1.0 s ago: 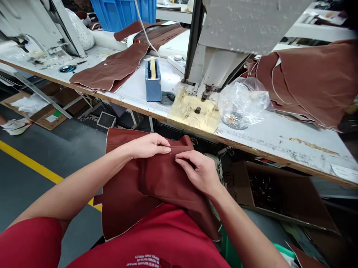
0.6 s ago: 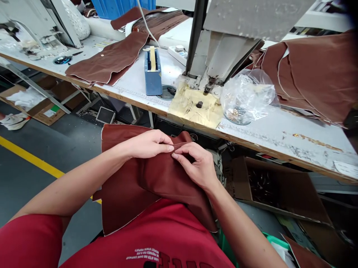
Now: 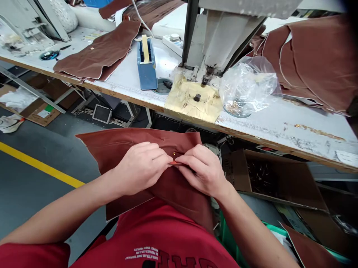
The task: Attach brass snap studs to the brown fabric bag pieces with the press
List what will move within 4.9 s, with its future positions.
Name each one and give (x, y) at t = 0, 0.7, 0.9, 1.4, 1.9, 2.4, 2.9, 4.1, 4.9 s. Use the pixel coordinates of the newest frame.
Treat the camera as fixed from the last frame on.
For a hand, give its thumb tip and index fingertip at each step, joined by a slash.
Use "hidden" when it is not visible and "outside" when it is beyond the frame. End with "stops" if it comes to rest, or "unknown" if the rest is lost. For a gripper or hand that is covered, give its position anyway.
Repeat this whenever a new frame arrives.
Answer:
brown fabric bag piece: (159, 167) (167, 158) (167, 158) (168, 175) (164, 186) (163, 190) (162, 190) (163, 191) (165, 174)
left hand: (169, 163)/(170, 163) (168, 181)/(176, 181) (167, 181)/(177, 178) (172, 158)/(179, 155) (178, 158)/(184, 143) (179, 163)/(181, 148) (176, 161)/(179, 147) (169, 157)/(169, 154) (165, 147)/(168, 146)
right hand: (180, 165)/(177, 161) (185, 178)/(179, 177) (185, 176)/(179, 176) (185, 163)/(181, 157) (181, 158)/(176, 146) (180, 157)/(172, 147) (178, 160)/(172, 147) (177, 159)/(171, 146) (166, 148)/(178, 129)

